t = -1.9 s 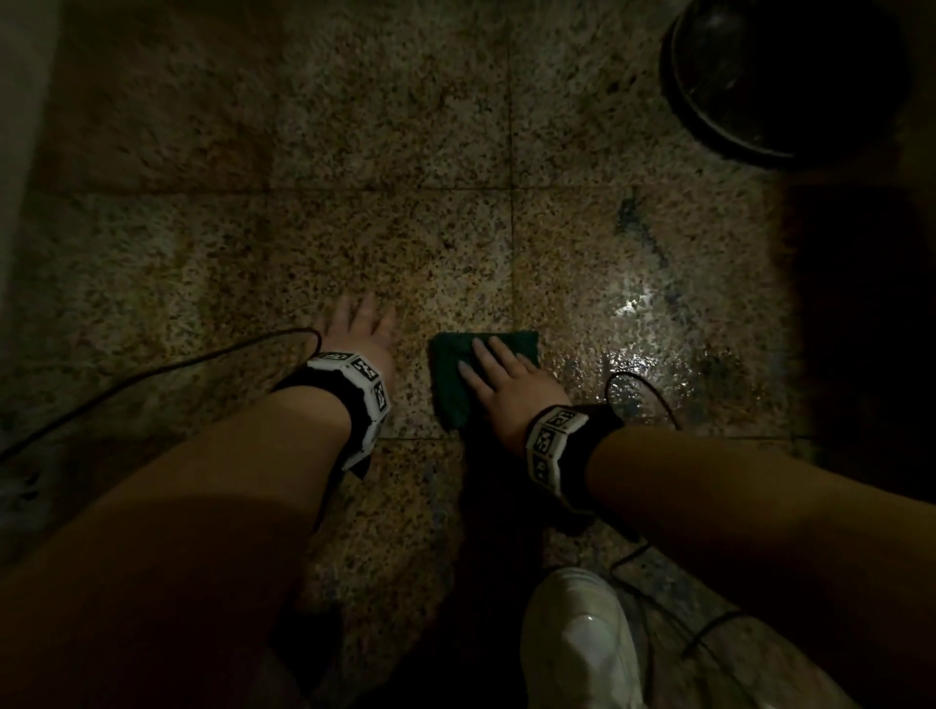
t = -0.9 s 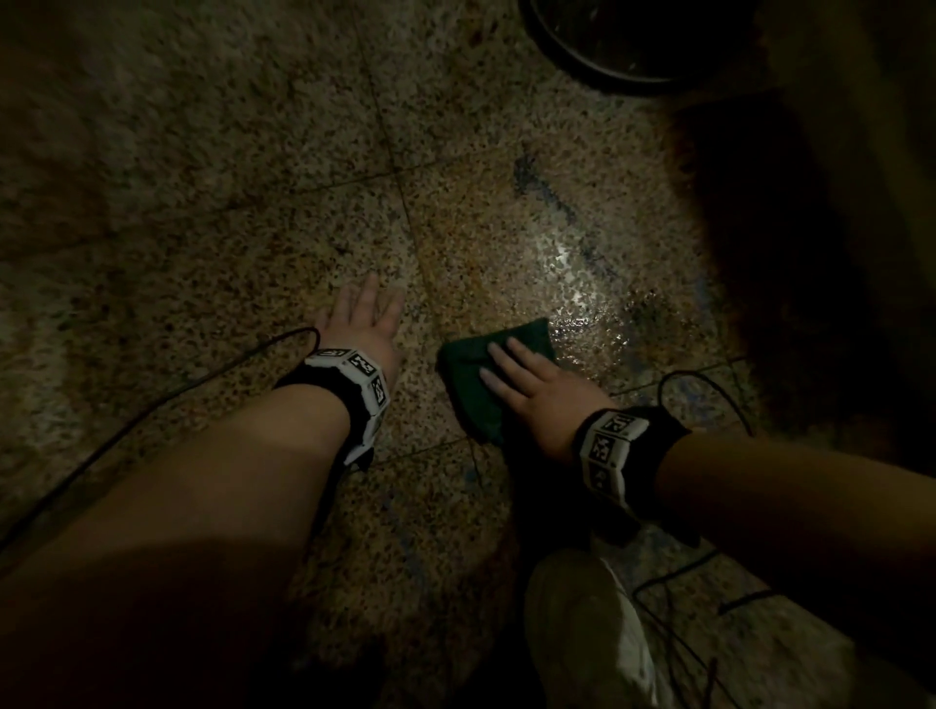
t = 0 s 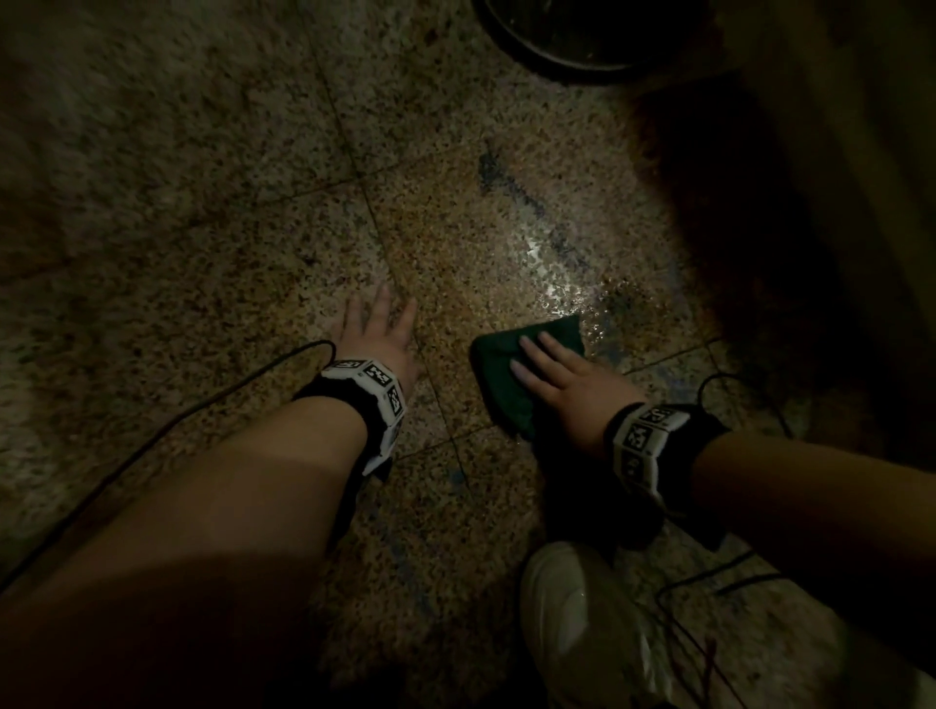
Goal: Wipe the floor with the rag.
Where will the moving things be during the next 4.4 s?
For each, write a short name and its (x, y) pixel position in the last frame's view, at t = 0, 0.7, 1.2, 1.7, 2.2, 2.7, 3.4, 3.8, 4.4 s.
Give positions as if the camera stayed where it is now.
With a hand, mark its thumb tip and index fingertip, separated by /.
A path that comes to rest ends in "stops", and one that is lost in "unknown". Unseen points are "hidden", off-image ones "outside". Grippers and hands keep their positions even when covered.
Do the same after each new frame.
dark green rag: (524, 371) (556, 351) (559, 291) (599, 338) (605, 306) (624, 281) (653, 286) (682, 321) (687, 282)
left hand: (424, 356)/(409, 295) (451, 361)/(416, 288) (467, 364)/(443, 288) (478, 355)/(469, 287) (470, 340)/(467, 275) (514, 335)/(512, 272) (550, 335)/(547, 272) (546, 331)/(555, 263) (565, 297)/(568, 242)
right hand: (546, 404)/(510, 356) (580, 390)/(542, 336) (585, 330)/(546, 275) (621, 380)/(586, 326) (621, 343)/(590, 291) (624, 324)/(605, 268) (670, 330)/(639, 270) (702, 368)/(674, 302) (695, 320)/(665, 266)

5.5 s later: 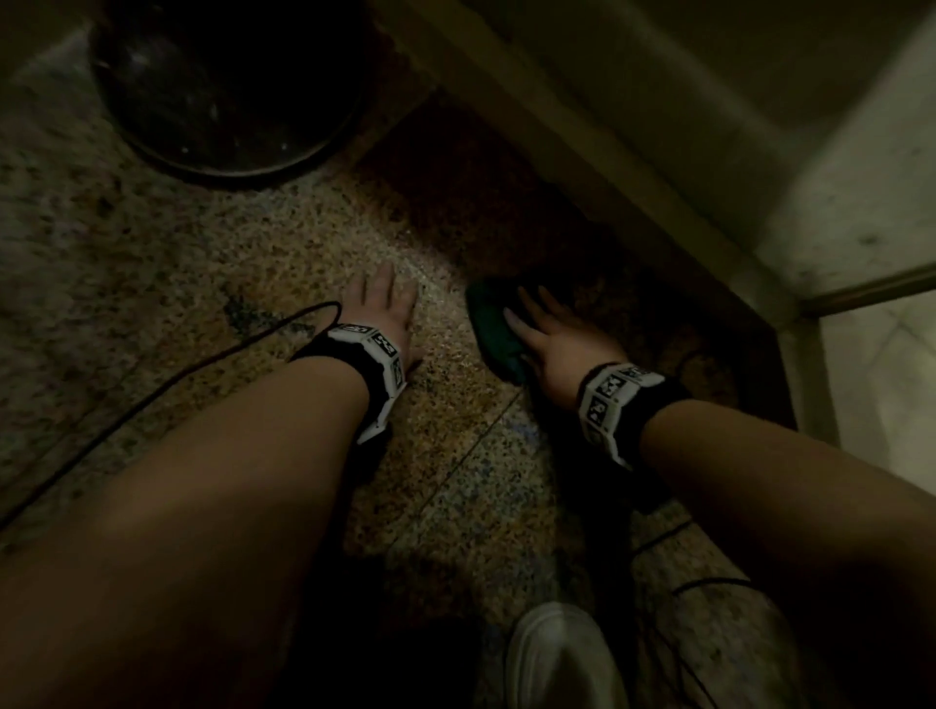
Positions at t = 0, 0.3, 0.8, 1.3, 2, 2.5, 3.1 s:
dark green rag: (518, 322) (528, 323) (557, 272) (556, 231) (502, 248) (458, 275) (490, 289)
left hand: (423, 346)/(411, 276) (437, 346)/(424, 275) (432, 352)/(422, 281) (426, 353)/(415, 287) (421, 358)/(386, 288) (401, 353)/(381, 285) (442, 263)/(437, 233)
right hand: (519, 349)/(501, 304) (532, 346)/(511, 298) (560, 312)/(542, 260) (544, 275)/(544, 225) (481, 262)/(469, 223) (463, 316)/(425, 281) (517, 262)/(521, 226)

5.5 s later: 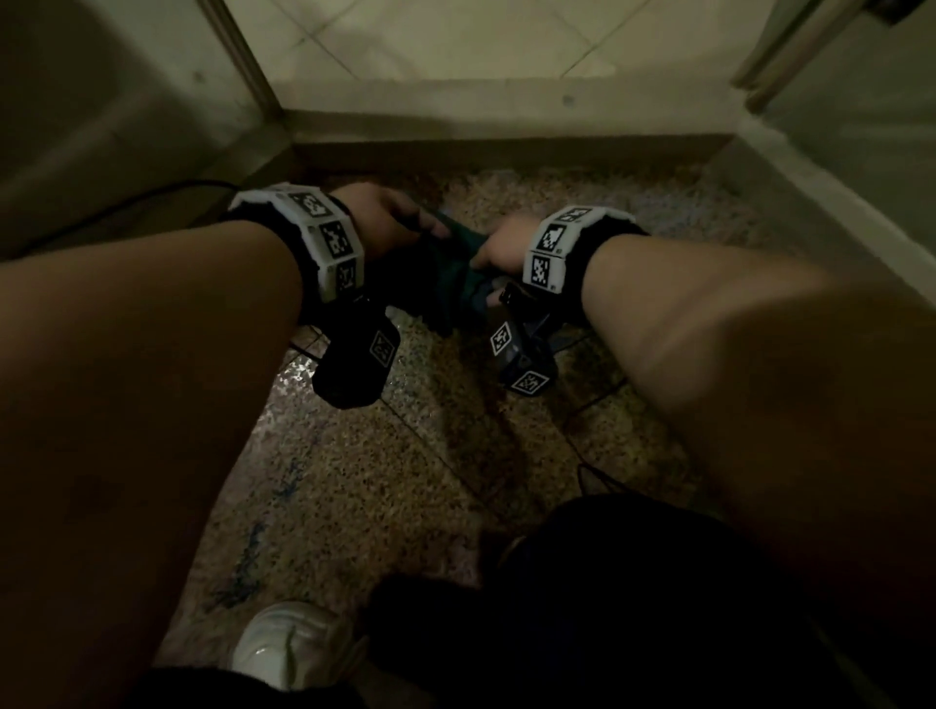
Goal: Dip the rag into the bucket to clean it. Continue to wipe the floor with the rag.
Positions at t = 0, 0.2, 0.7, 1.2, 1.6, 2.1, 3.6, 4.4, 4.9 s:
dark green rag: (443, 272) (446, 277) (345, 299) (336, 298) (316, 299) (299, 241) (309, 255) (331, 302) (350, 316)
left hand: (416, 237)/(442, 234) (413, 260)/(439, 233) (312, 282)/(328, 256) (340, 339)/(350, 285) (306, 323)/(326, 282) (296, 261)/(301, 220) (309, 283)/(318, 241) (321, 326)/(343, 285) (349, 344)/(365, 298)
right hand: (473, 265)/(480, 253) (475, 267)/(478, 260) (381, 309)/(394, 297) (381, 353)/(389, 314) (358, 338)/(368, 295) (352, 345)/(364, 310) (372, 359)/(381, 314) (378, 364)/(405, 314) (383, 367)/(408, 318)

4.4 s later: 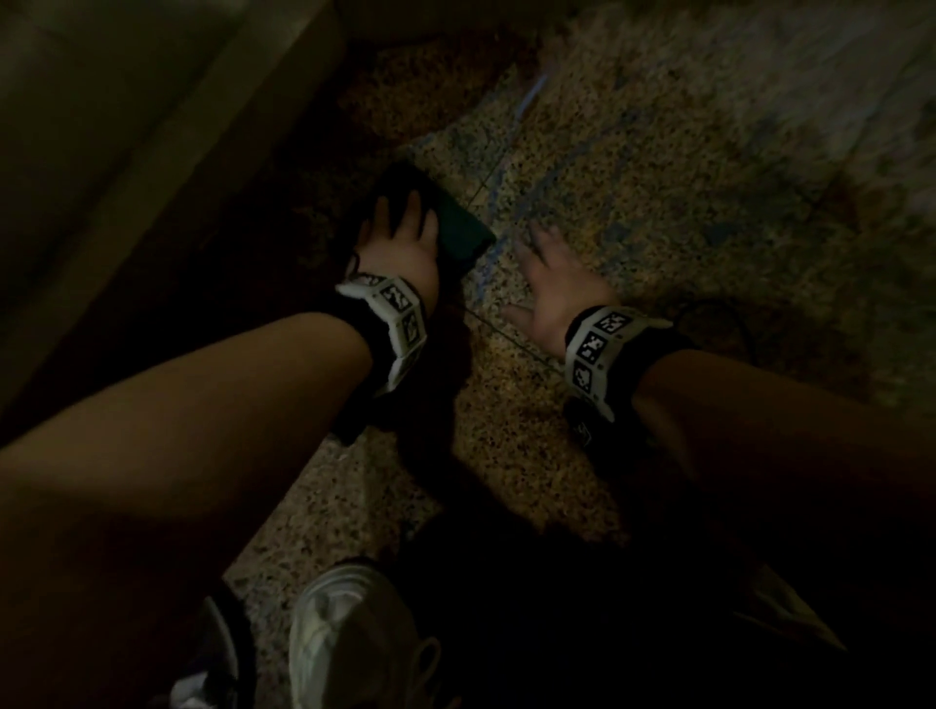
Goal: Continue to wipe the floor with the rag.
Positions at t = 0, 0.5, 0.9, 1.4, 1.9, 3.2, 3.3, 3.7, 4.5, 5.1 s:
dark green rag: (421, 231) (451, 245) (466, 308) (488, 280) (491, 283) (560, 347) (549, 379) (562, 358) (621, 364) (628, 399)
left hand: (417, 264)/(429, 206) (458, 282)/(462, 218) (458, 352)/(489, 295) (468, 321)/(509, 265) (478, 323)/(522, 269) (528, 383)/(582, 345) (521, 410)/(571, 374) (537, 390)/(590, 355) (587, 395)/(644, 362) (600, 415)/(658, 397)
right hand: (500, 302)/(517, 231) (511, 303)/(525, 234) (547, 339)/(561, 264) (551, 339)/(562, 262) (567, 353)/(566, 271) (636, 353)/(648, 295) (629, 357)/(646, 296) (631, 364)/(647, 297) (690, 389)/(724, 327) (714, 377)/(717, 325)

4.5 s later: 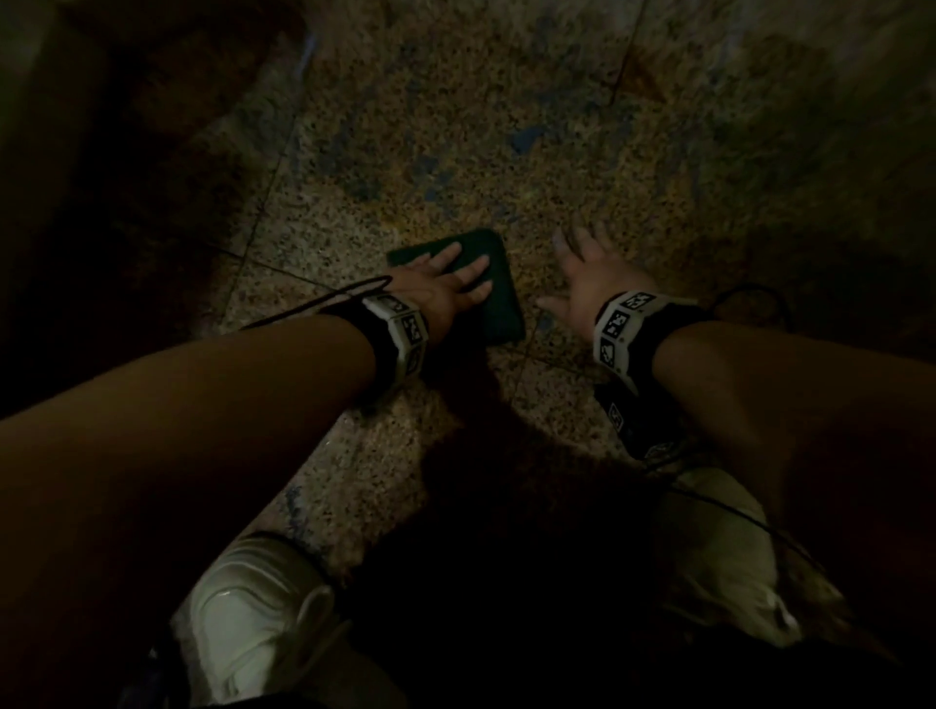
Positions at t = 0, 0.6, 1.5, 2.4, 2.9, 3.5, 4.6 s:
dark green rag: (464, 289) (480, 320) (544, 310) (567, 321) (559, 312) (612, 317) (656, 321)
left hand: (436, 326)/(489, 282) (454, 342)/(511, 312) (526, 341)/(573, 302) (549, 353)/(590, 314) (462, 338)/(462, 259) (513, 311)/(496, 243) (554, 312)/(560, 252)
right hand: (536, 295)/(559, 229) (559, 278)/(555, 228) (611, 249)/(598, 225) (611, 254)/(587, 224) (545, 356)/(530, 293) (589, 338)/(599, 288) (634, 346)/(644, 297)

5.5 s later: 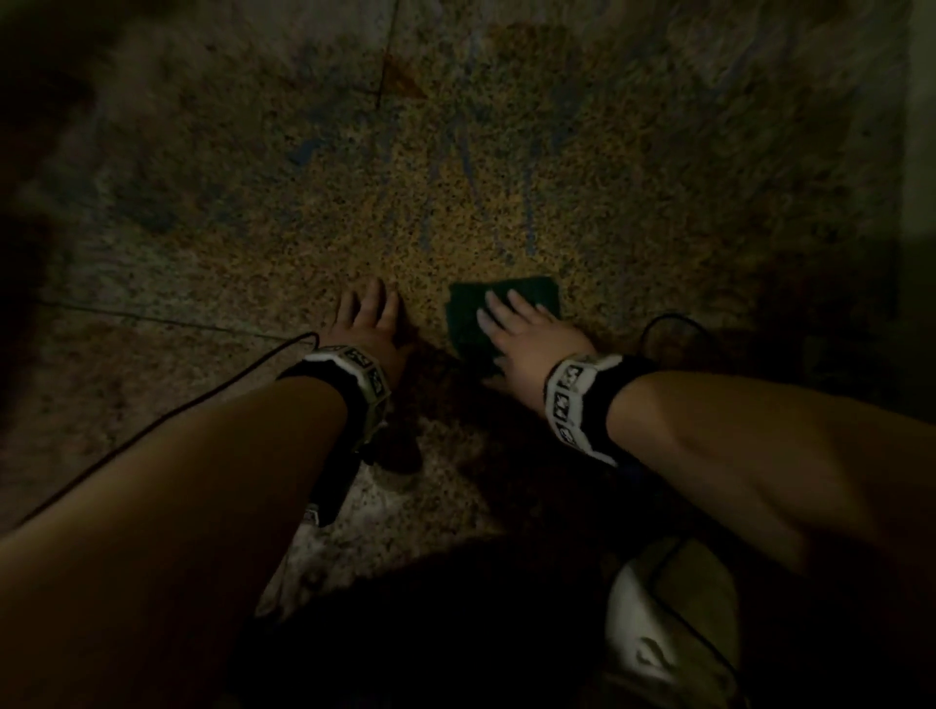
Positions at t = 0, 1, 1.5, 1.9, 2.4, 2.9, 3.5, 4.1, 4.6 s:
dark green rag: (502, 322) (557, 356) (559, 332) (577, 323) (601, 364) (622, 321) (653, 312) (675, 368) (700, 382)
left hand: (418, 341)/(394, 290) (460, 347)/(469, 285) (452, 318)/(459, 259) (486, 333)/(490, 275) (511, 326)/(516, 271) (495, 333)/(516, 275) (501, 352)/(540, 298) (564, 367)/(587, 314) (606, 342)/(627, 291)
right hand: (497, 354)/(478, 310) (570, 399)/(531, 350) (549, 366)/(542, 316) (574, 352)/(566, 300) (598, 407)/(585, 348) (607, 351)/(608, 302) (639, 340)/(640, 291) (665, 395)/(665, 344) (695, 425)/(686, 366)

